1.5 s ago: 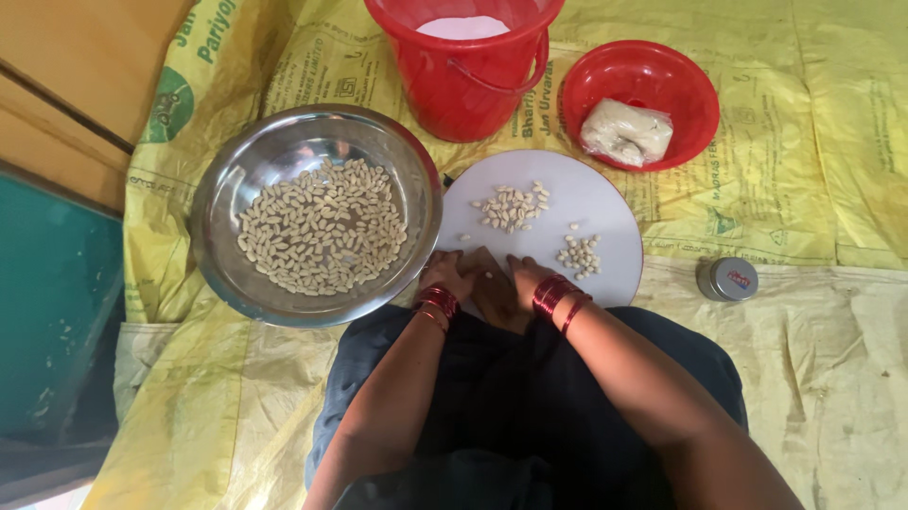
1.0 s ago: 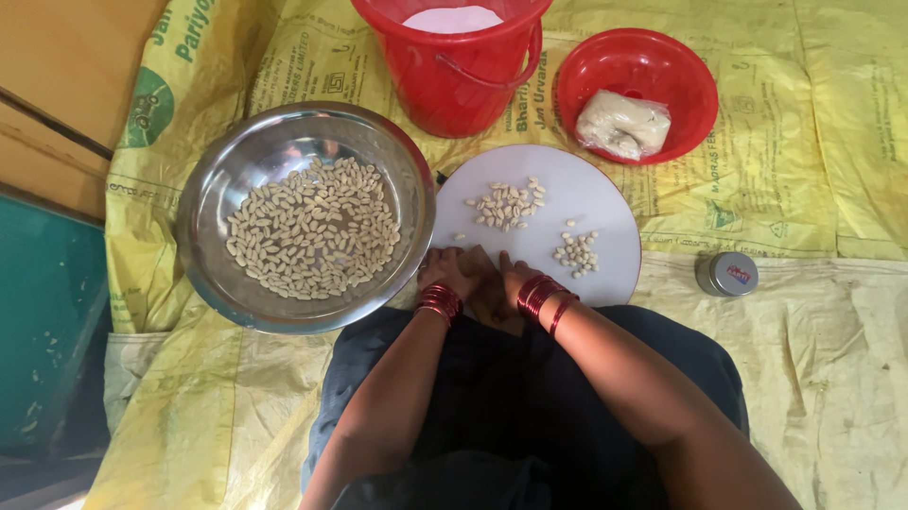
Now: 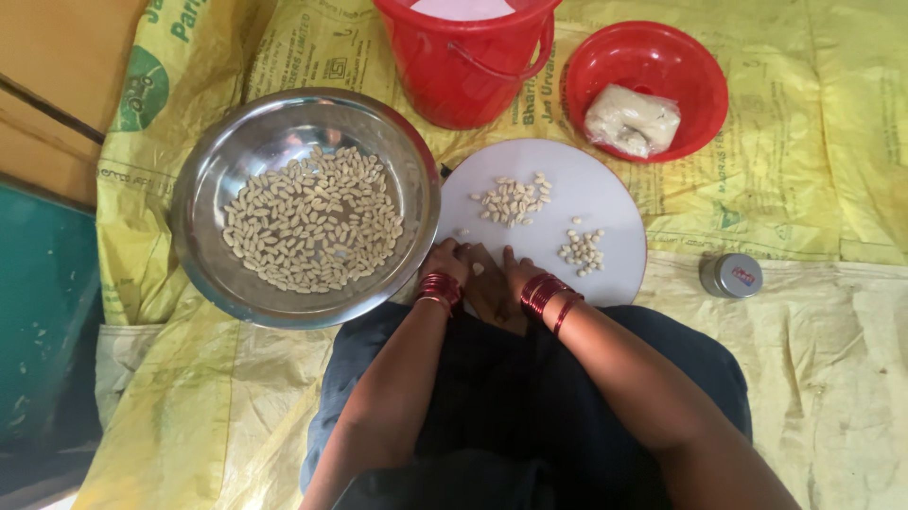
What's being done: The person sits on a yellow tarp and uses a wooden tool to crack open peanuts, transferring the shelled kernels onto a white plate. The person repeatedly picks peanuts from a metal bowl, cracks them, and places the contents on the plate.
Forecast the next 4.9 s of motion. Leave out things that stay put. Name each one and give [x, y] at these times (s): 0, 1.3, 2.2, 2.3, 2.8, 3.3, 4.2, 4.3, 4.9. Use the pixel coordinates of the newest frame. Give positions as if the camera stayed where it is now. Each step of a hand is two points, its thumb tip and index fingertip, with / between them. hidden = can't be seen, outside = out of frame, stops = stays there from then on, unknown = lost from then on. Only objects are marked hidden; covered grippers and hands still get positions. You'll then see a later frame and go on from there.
left hand: [474, 245]/[459, 247] [472, 270]/[462, 245] [472, 278]/[460, 251] [472, 278]/[461, 251] [472, 277]/[462, 248] [486, 273]/[460, 242] [467, 248]/[453, 252] [463, 238]/[452, 249] [468, 270]/[453, 251]
right hand: [500, 318]/[510, 245] [498, 319]/[511, 242] [567, 236]/[564, 224] [566, 229]/[561, 227] [496, 263]/[482, 254] [494, 318]/[504, 242] stops

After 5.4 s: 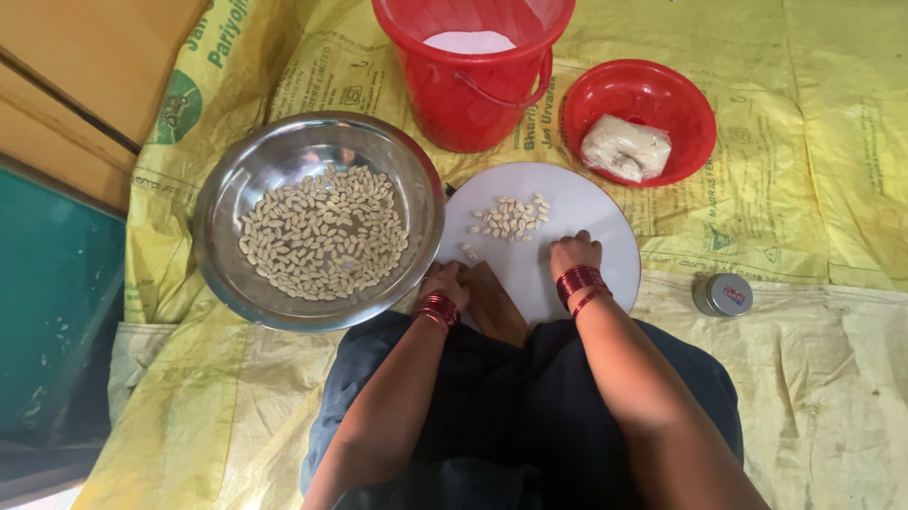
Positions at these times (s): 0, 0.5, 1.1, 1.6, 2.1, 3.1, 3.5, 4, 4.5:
left hand: [468, 285]/[463, 268] [469, 283]/[464, 265] [479, 288]/[461, 268] [490, 294]/[461, 267] [480, 267]/[461, 271] [463, 277]/[459, 267] stops
right hand: [559, 253]/[555, 255] [510, 272]/[501, 257] [499, 319]/[501, 258] [497, 334]/[496, 263] [496, 336]/[499, 261] [520, 291]/[511, 262] [555, 261]/[550, 257] [518, 270]/[515, 264] [489, 284]/[479, 281]

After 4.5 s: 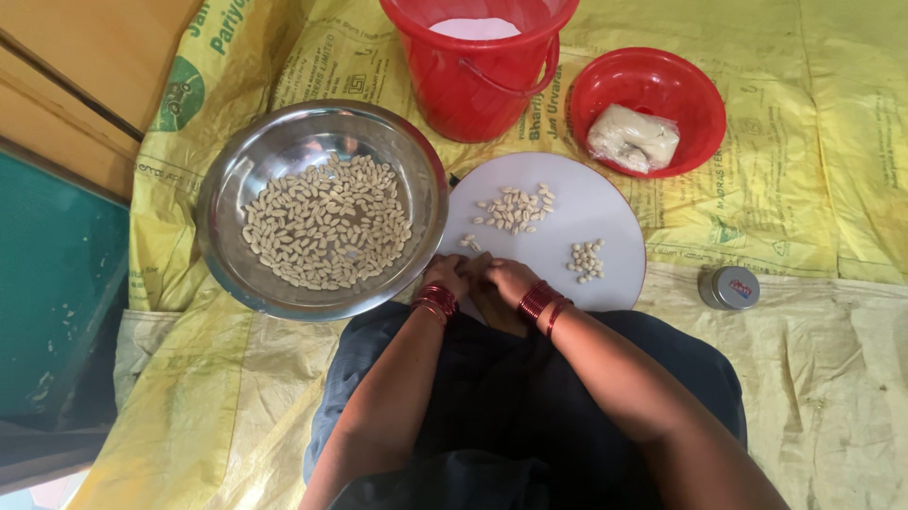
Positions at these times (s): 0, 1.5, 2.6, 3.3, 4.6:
left hand: [469, 274]/[464, 258] [478, 253]/[463, 247] [474, 275]/[462, 262] [471, 274]/[461, 262] [491, 278]/[467, 263]
right hand: [493, 278]/[482, 275] [503, 319]/[514, 285] [515, 261]/[511, 264] [490, 274]/[478, 266] [509, 339]/[495, 293]

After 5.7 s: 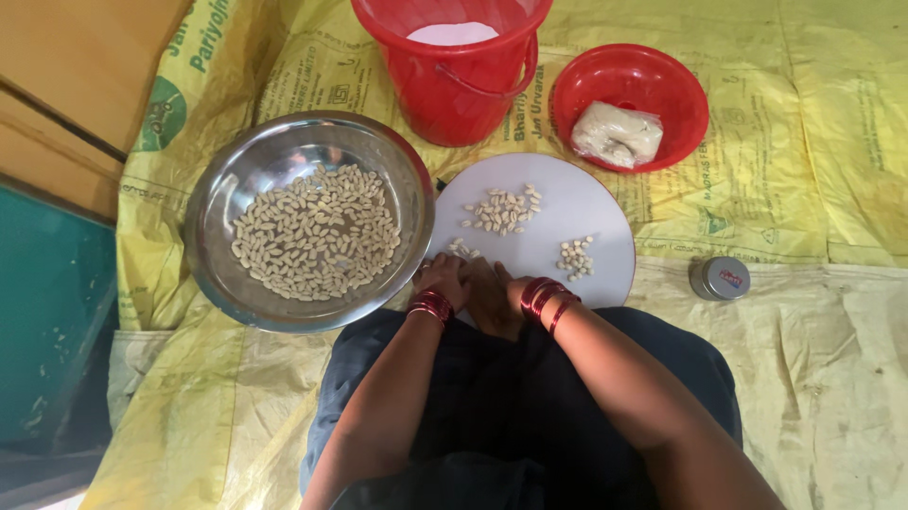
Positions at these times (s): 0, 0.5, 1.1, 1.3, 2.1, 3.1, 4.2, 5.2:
right hand: [504, 312]/[501, 260] [500, 320]/[502, 260] [579, 239]/[591, 231] [567, 240]/[575, 231] [544, 245]/[539, 244] [497, 311]/[508, 290] [494, 319]/[510, 298] [483, 281]/[475, 278]

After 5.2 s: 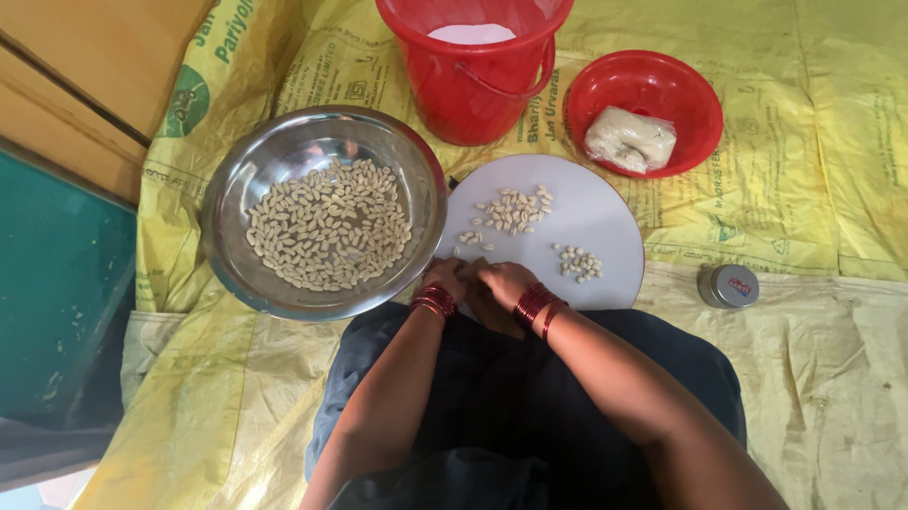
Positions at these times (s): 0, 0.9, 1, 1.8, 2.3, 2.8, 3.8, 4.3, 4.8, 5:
left hand: [470, 279]/[463, 264] [490, 289]/[458, 266] [487, 288]/[458, 264] [474, 272]/[455, 268] [469, 281]/[455, 257] [478, 285]/[482, 257] [475, 285]/[468, 261] [487, 285]/[465, 259] [489, 275]/[467, 265] [480, 260]/[465, 261]
right hand: [490, 280]/[482, 276] [505, 302]/[510, 279] [504, 304]/[509, 282] [506, 309]/[516, 301] [515, 314]/[524, 298] [517, 275]/[495, 251] [500, 279]/[490, 261] [509, 313]/[512, 252] [504, 317]/[513, 250] [511, 303]/[511, 250]

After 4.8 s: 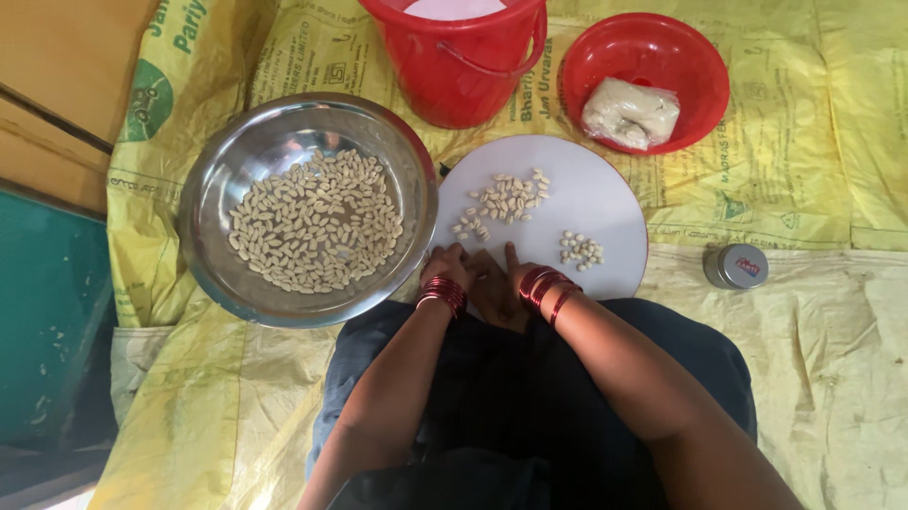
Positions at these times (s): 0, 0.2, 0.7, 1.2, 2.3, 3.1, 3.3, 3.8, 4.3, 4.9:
left hand: [487, 270]/[464, 259] [478, 255]/[462, 256] [461, 247]/[456, 254] [472, 274]/[467, 251] [464, 276]/[461, 258] [485, 289]/[461, 260] [483, 275]/[465, 261] [475, 278]/[457, 267] [467, 271]/[457, 264] [466, 274]/[458, 263]
right hand: [505, 312]/[512, 241] [512, 296]/[510, 240] [501, 319]/[511, 239] [517, 294]/[509, 243] [487, 271]/[474, 262] [501, 313]/[506, 269] [503, 314]/[509, 269] [502, 311]/[510, 274] [503, 307]/[512, 277] [564, 237]/[560, 233]

